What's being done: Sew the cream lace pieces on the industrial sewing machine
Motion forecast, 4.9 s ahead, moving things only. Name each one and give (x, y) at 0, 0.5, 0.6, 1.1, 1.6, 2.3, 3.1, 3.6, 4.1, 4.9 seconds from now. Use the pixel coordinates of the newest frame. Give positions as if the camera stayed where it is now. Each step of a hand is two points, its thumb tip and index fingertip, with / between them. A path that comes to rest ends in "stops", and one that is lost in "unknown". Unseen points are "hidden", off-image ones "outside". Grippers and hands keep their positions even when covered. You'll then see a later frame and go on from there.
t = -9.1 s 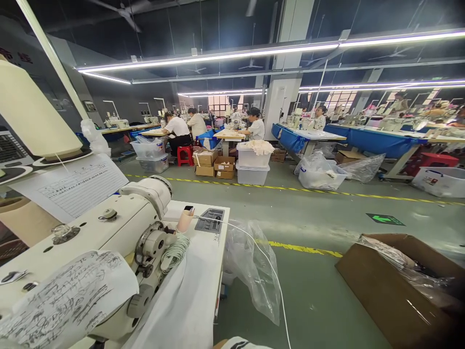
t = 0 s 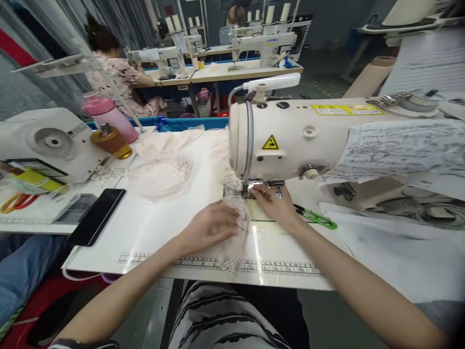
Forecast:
cream lace piece: (231, 234) (242, 218) (244, 214) (237, 214) (243, 209) (240, 207) (244, 211) (242, 209) stops
left hand: (235, 222)/(237, 224) (241, 196)/(237, 197) (240, 196)/(238, 196) (239, 193)/(234, 197) (244, 201)/(247, 193) (244, 200)/(247, 192) (238, 208)/(253, 198) unknown
right hand: (255, 188)/(253, 191) (249, 201)/(247, 194) (252, 199)/(247, 193) (252, 201)/(247, 195) (254, 203)/(246, 202) (254, 203)/(245, 197) (255, 205)/(252, 201) (254, 213)/(248, 207) (250, 208)/(246, 206) (251, 205)/(243, 206)

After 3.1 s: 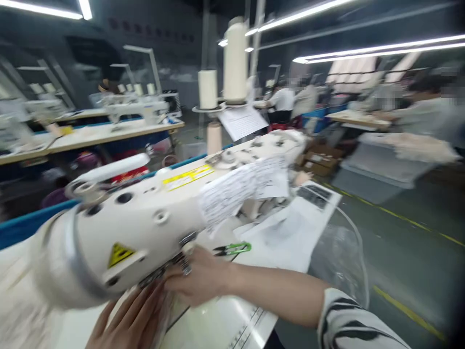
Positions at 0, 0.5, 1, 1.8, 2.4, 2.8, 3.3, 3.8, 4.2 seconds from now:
cream lace piece: (164, 314) (161, 313) (157, 313) (157, 311) (159, 310) (160, 308) (159, 303) (155, 302) (152, 317)
right hand: (176, 290)/(172, 287) (174, 310)/(167, 303) (169, 306)/(164, 304) (168, 299)/(160, 308) (170, 296)/(162, 306) (170, 293)/(163, 300) (169, 284)/(165, 287) (169, 291)/(163, 298) (168, 292)/(162, 301)

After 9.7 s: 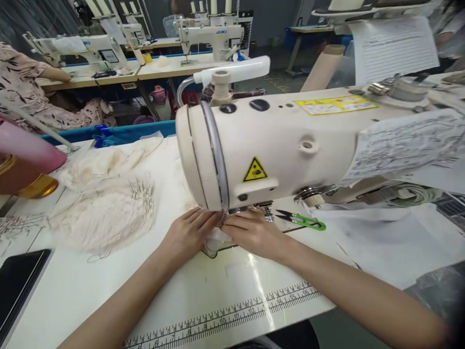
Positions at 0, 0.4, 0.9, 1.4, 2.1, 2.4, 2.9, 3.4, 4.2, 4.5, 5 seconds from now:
cream lace piece: (217, 235) (214, 233) (216, 231) (222, 230) (224, 228) (223, 226) (221, 226) (215, 225) (218, 230) stops
left hand: (208, 223)/(222, 215) (200, 228)/(220, 216) (201, 231)/(219, 214) (212, 235)/(222, 213) (214, 232)/(224, 212) (214, 230)/(223, 210) (208, 227)/(218, 226) (215, 241)/(213, 241) (212, 242)/(223, 219) (211, 238)/(224, 217) (209, 236)/(223, 217)
right hand: (233, 223)/(224, 228) (227, 230)/(220, 230) (231, 226)/(223, 227) (232, 224)/(229, 222) (237, 216)/(234, 215) (238, 214)/(234, 213) (235, 220)/(227, 221) (229, 229)/(227, 233) (227, 243)/(223, 245) (223, 241)/(222, 246) (226, 238)/(224, 246)

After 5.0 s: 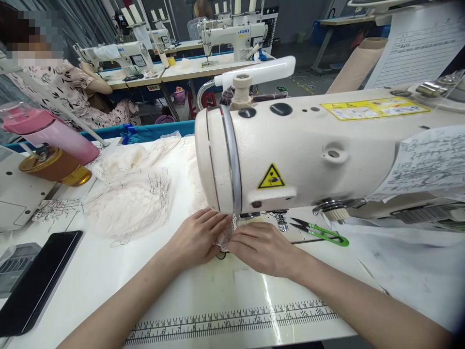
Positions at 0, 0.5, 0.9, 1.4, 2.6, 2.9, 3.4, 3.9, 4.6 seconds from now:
cream lace piece: (226, 232) (231, 231) (232, 229) (227, 219) (220, 209) (217, 204) (215, 202) (210, 203) (207, 200)
left hand: (219, 237)/(233, 220) (227, 237)/(234, 215) (229, 236)/(234, 215) (227, 236)/(239, 224) (227, 229)/(235, 217) stops
right hand: (235, 241)/(233, 249) (246, 234)/(242, 243) (254, 225)/(249, 233) (249, 224)/(248, 228) (247, 220)/(241, 219) (247, 218)/(243, 221) (253, 212)/(241, 210) (248, 220)/(241, 216) (241, 225)/(236, 216)

